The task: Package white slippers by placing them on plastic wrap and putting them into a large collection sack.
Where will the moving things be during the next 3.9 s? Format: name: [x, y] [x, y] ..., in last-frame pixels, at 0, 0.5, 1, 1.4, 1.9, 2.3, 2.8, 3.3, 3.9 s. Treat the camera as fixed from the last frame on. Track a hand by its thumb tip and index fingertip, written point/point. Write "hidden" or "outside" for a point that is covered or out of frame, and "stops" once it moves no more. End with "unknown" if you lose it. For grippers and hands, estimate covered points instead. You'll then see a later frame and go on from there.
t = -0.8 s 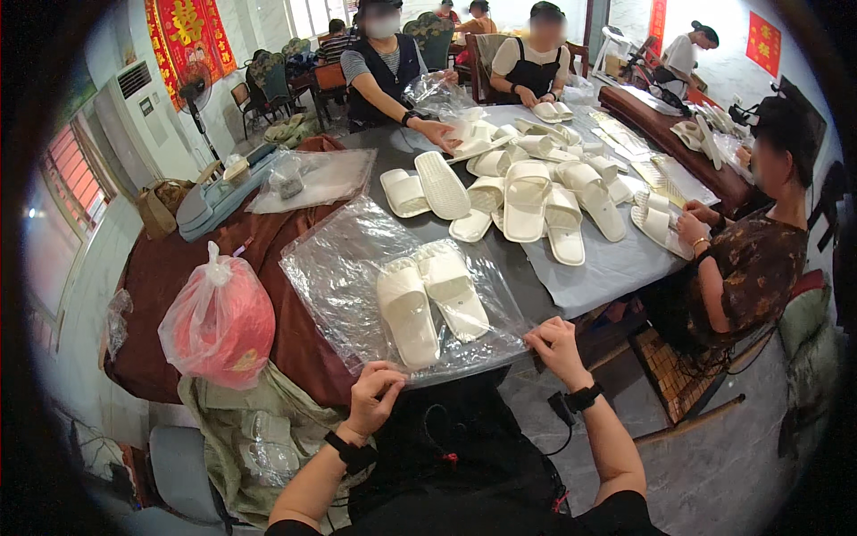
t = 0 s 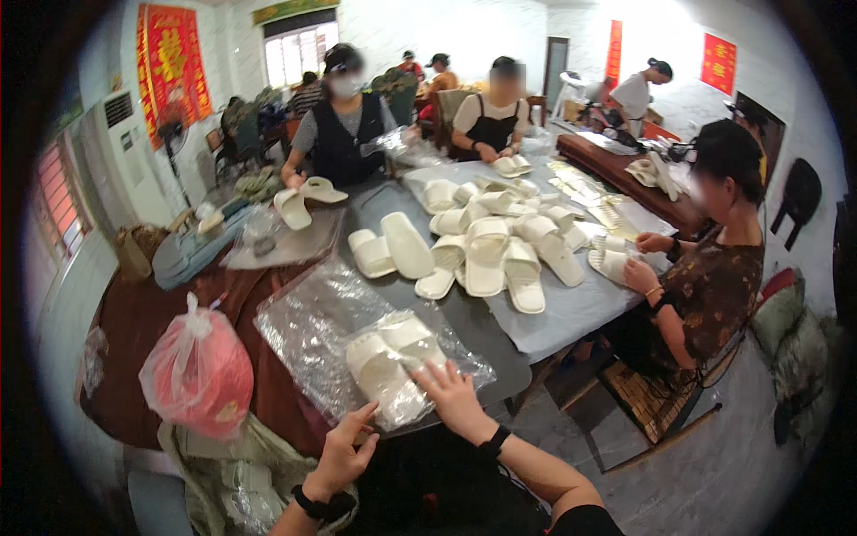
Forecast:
pair of white slippers in clear plastic bag: [395, 364] [442, 316] [276, 479] [229, 522] [232, 508] [253, 501] hidden hidden hidden
large green woven sack: [248, 476] [248, 476] [247, 505] [255, 498] [245, 509] [251, 493] [233, 457] stops
left hand: [372, 435]/[370, 402] [263, 506]/[254, 490] [282, 525]/[270, 517] outside outside outside [321, 476]/[319, 434] [377, 430]/[370, 398] [380, 435]/[372, 406]
right hand: [436, 394]/[414, 369] [490, 313]/[471, 301] [314, 440]/[302, 443] [293, 492]/[271, 514] outside [321, 534]/outside [405, 437]/[390, 428] [499, 361]/[494, 348] [521, 304]/[514, 292]

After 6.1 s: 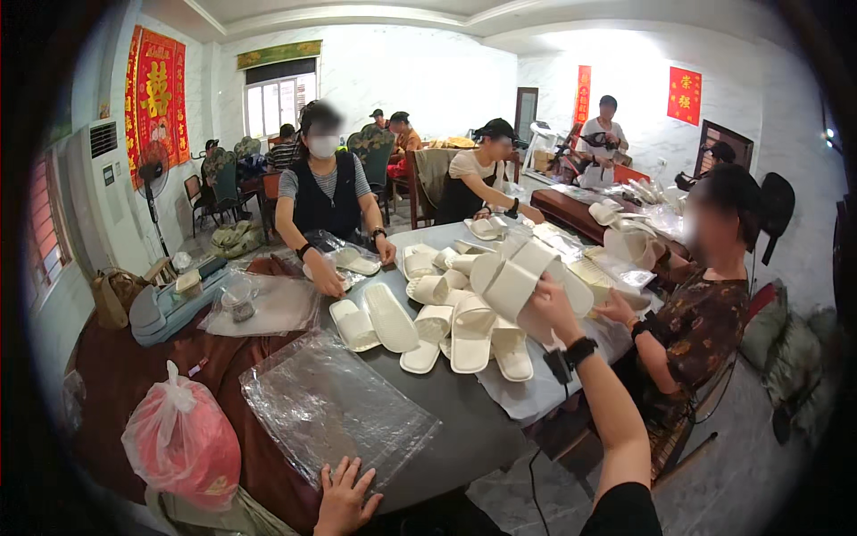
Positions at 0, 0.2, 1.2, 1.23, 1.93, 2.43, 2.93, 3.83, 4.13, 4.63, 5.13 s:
pair of white slippers: [526, 281] [512, 343] [493, 414] [491, 417] [457, 477] [420, 460] [381, 424] [381, 425] [381, 437] stops
clear plastic bag: [341, 410] [341, 410] [359, 430] [359, 430] [363, 427] [387, 442] [382, 445] [384, 446] [376, 449] [379, 436] [385, 444]
left hand: [376, 495]/[370, 471] [380, 497]/[373, 470] [373, 512]/[373, 493] [374, 511]/[373, 492] [369, 484]/[383, 452] [402, 506]/[436, 475] [400, 524]/[433, 497] [376, 517]/[380, 505] [377, 527]/[374, 512] [350, 492]/[326, 462] [327, 535]/[314, 507]
right hand: [532, 296]/[522, 279] [525, 366]/[515, 349] [498, 426]/[498, 424] [497, 427]/[497, 425] [484, 497]/[470, 490] [423, 474]/[418, 463] [371, 435]/[375, 424] [495, 447]/[455, 447] [464, 456]/[456, 453] [411, 500]/[381, 472] [411, 499]/[384, 466]

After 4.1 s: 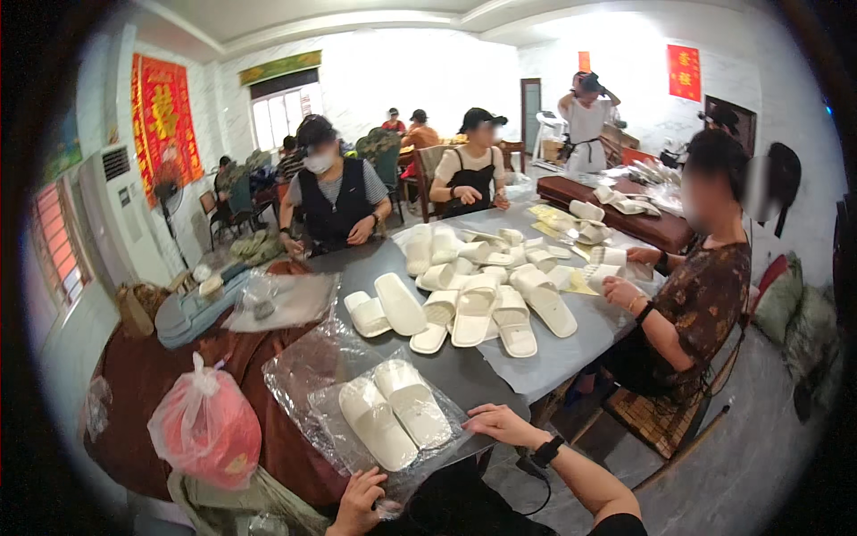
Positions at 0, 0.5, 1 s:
left hand: [390, 502]/[386, 486] [364, 466]/[343, 438] [338, 506]/[328, 477]
right hand: [474, 431]/[467, 428] [423, 475]/[392, 444] [424, 475]/[397, 440]

